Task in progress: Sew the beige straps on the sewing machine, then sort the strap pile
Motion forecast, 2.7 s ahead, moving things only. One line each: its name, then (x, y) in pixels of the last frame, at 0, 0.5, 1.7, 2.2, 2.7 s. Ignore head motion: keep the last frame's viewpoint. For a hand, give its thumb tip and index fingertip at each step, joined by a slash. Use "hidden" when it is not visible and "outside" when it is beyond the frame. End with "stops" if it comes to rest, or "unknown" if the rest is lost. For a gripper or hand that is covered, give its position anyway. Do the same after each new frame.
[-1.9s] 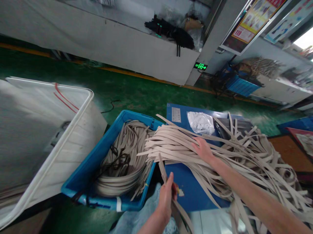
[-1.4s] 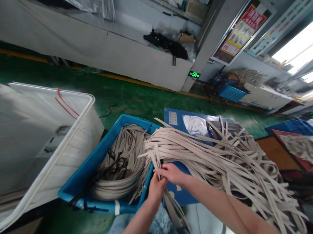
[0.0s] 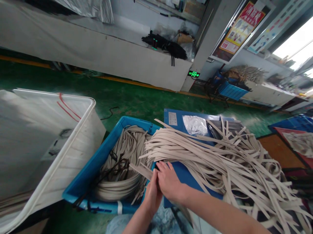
bundle of beige straps: (159, 184) (155, 190) (157, 192) (153, 194) (157, 192)
left hand: (157, 170)/(163, 169) (151, 169)/(152, 172) (155, 171)/(156, 171) (151, 178)/(149, 183) (154, 175)/(155, 173)
right hand: (157, 178)/(153, 175) (160, 153)/(160, 151) (169, 164)/(171, 160) (160, 170)/(161, 170) (165, 160)/(163, 156)

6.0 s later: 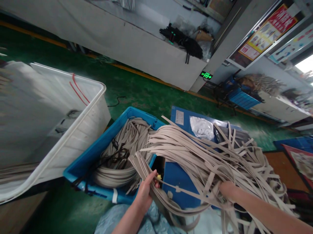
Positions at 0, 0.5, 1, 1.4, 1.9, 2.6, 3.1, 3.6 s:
left hand: (157, 169)/(157, 176) (154, 173)/(154, 177) (157, 169)/(156, 172) (160, 170)/(159, 179) (156, 167)/(161, 172) (161, 170)/(158, 169) (160, 169)/(159, 169) (158, 168)/(157, 175)

